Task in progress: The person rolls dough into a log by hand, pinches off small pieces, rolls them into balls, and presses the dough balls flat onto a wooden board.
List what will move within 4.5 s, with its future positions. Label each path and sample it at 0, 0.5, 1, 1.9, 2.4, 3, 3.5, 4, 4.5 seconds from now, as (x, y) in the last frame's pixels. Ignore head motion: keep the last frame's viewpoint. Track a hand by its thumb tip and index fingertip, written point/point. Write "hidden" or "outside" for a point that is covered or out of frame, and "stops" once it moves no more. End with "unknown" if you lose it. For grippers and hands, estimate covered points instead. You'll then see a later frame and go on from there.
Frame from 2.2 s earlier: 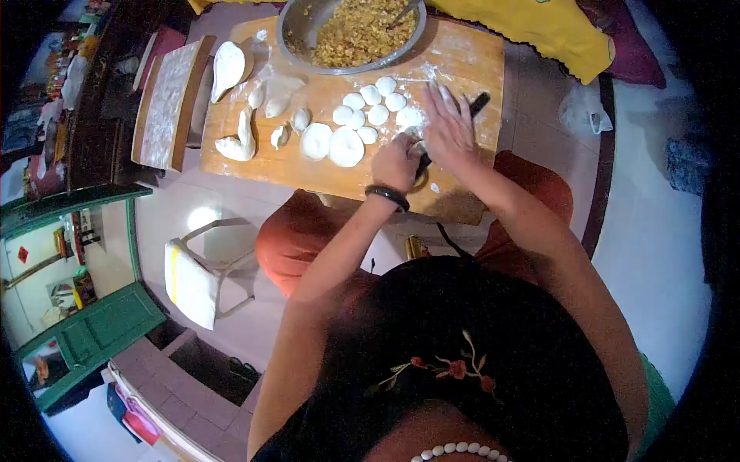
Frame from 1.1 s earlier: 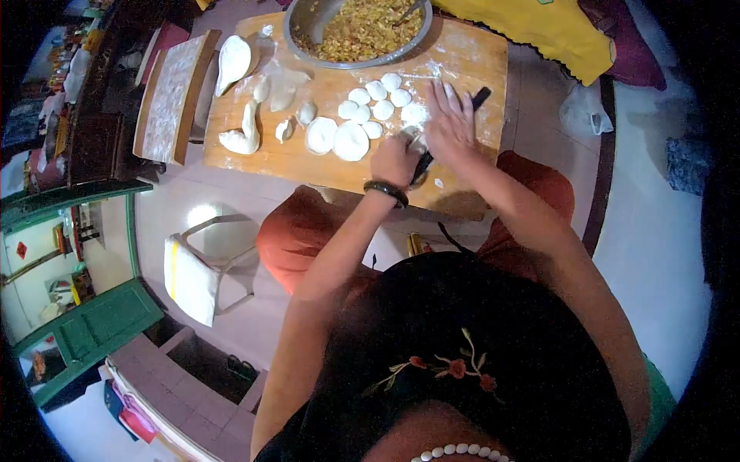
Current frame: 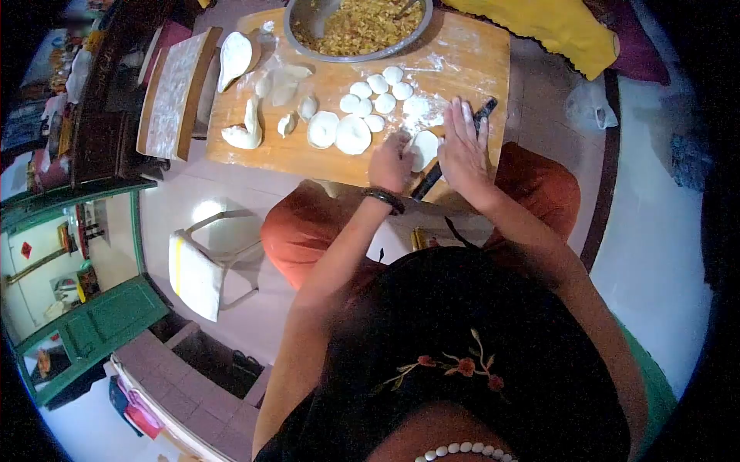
black rolling pin: (454, 149) (441, 113) (452, 138) (456, 146) (455, 142) (450, 120) (450, 128) (452, 132) (450, 134)
white dough piece: (423, 149) (413, 148) (419, 140) (326, 135) stops
white dough piece: (402, 90) (402, 90) (402, 90) (402, 90) (401, 81) (420, 107) (426, 125) stops
left hand: (408, 153)/(404, 138) (402, 134)/(393, 132) (416, 148)/(405, 137) (326, 129)/(318, 116) (403, 91)/(406, 83) (422, 118)/(418, 116) (413, 129)/(410, 126) (416, 127)/(410, 123) (412, 132)/(409, 127)
right hand: (446, 141)/(451, 105) (400, 90)/(407, 58) (434, 122)/(442, 88) (447, 138)/(448, 107) (460, 129)/(453, 99) (440, 101)/(435, 72) (450, 112)/(443, 79) (451, 116)/(444, 85) (451, 119)/(446, 87)

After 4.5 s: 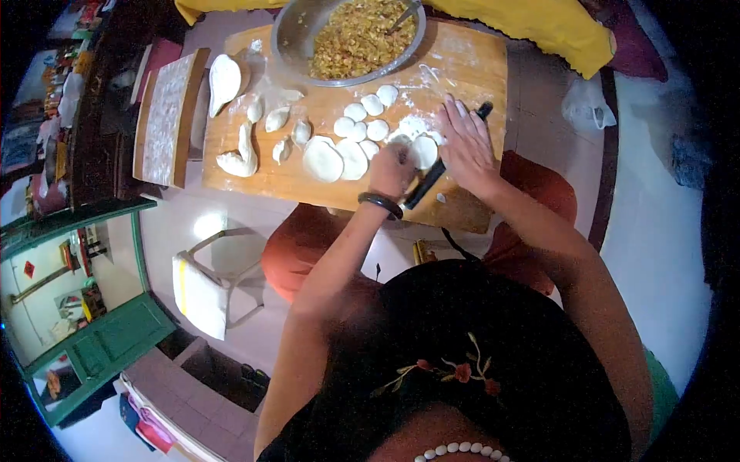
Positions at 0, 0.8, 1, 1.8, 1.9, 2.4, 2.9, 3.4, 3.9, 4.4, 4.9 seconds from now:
black rolling pin: (449, 156) (440, 132) (452, 159) (444, 139) (439, 134) (440, 141) (444, 153) (457, 170) (450, 164) stops
white dough piece: (423, 151) (409, 140) (413, 153) (410, 144) hidden hidden hidden (395, 165) (327, 125) (326, 113) (326, 113)
white dough piece: (378, 129) (378, 129) (378, 129) (378, 129) (378, 129) (378, 129) (378, 129) (378, 129) (378, 129) (382, 150) (414, 174)
left hand: (409, 155)/(406, 148) (410, 140)/(400, 140) (398, 150)/(392, 140) (415, 153)/(404, 149) (406, 144)/(399, 145) (417, 157)/(409, 152) (412, 166)/(404, 154) (379, 167)/(376, 157) (342, 134)/(339, 122) (389, 157)/(382, 151) (416, 169)/(414, 163)
right hand: (449, 139)/(443, 106) (416, 110)/(410, 75) (452, 141)/(447, 107) (424, 123)/(419, 87) (416, 112)/(411, 76) (421, 121)/(416, 83) (434, 133)/(436, 96) (456, 166)/(461, 132) (446, 156)/(449, 125) (452, 158)/(448, 128) (437, 150)/(426, 113)

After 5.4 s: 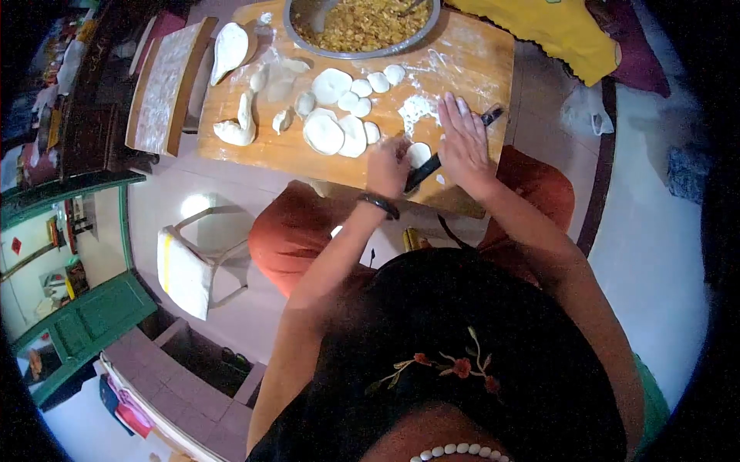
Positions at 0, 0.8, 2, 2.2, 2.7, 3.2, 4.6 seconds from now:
black rolling pin: (453, 150) (444, 129) (448, 146) (454, 153) (462, 155) (458, 145) (460, 146)
white dough piece: (417, 155) hidden hidden hidden (420, 140) hidden (428, 143)
left hand: (410, 155)/(408, 148) (407, 137)/(399, 139) (400, 137)/(391, 137) (414, 157)/(409, 147) (396, 142)/(390, 140) (392, 132)/(385, 133) (427, 131)/(428, 132)
right hand: (451, 137)/(446, 103) (419, 110)/(418, 72) (438, 132)/(440, 97) (452, 145)/(455, 110) (460, 151)/(467, 116) (451, 140)/(456, 104) (438, 142)/(440, 136)

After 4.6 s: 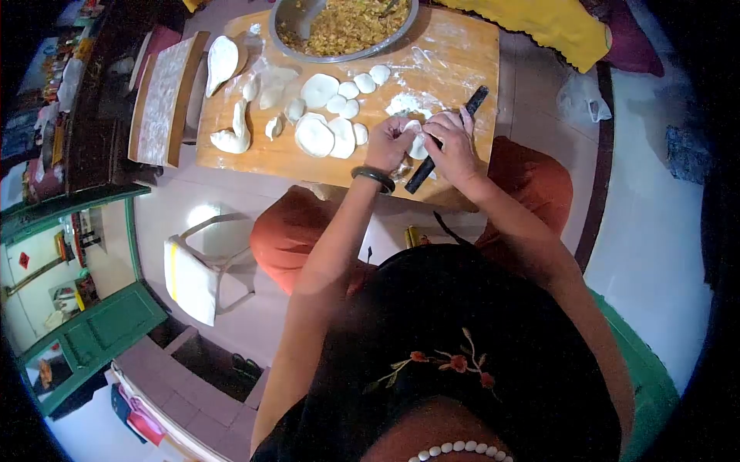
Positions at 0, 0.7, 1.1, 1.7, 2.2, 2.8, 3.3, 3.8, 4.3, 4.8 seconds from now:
black rolling pin: (447, 140) (452, 144) (448, 147) (433, 126) (439, 137) (451, 151) (451, 151) (445, 147) (447, 152) (456, 134)
white dough piece: (416, 140) (407, 138) (422, 146) (405, 131) (418, 135) (417, 145) (411, 144) (419, 149) (307, 106) (319, 92)
left hand: (415, 128)/(416, 129) (410, 122)/(412, 122) (427, 134)/(430, 125) (403, 127)/(399, 122) (421, 131)/(422, 123) (408, 138)/(405, 130) (397, 127)/(393, 122) (412, 142)/(411, 132) (312, 106)/(302, 93) (397, 86)/(379, 72)
right hand: (426, 137)/(427, 131) (453, 130)/(442, 102) (445, 129)/(433, 94) (414, 93)/(419, 63) (431, 114)/(431, 77) (455, 136)/(456, 105) (455, 135)/(458, 102) (440, 125)/(445, 92) (450, 135)/(449, 108) (462, 113)/(465, 98)

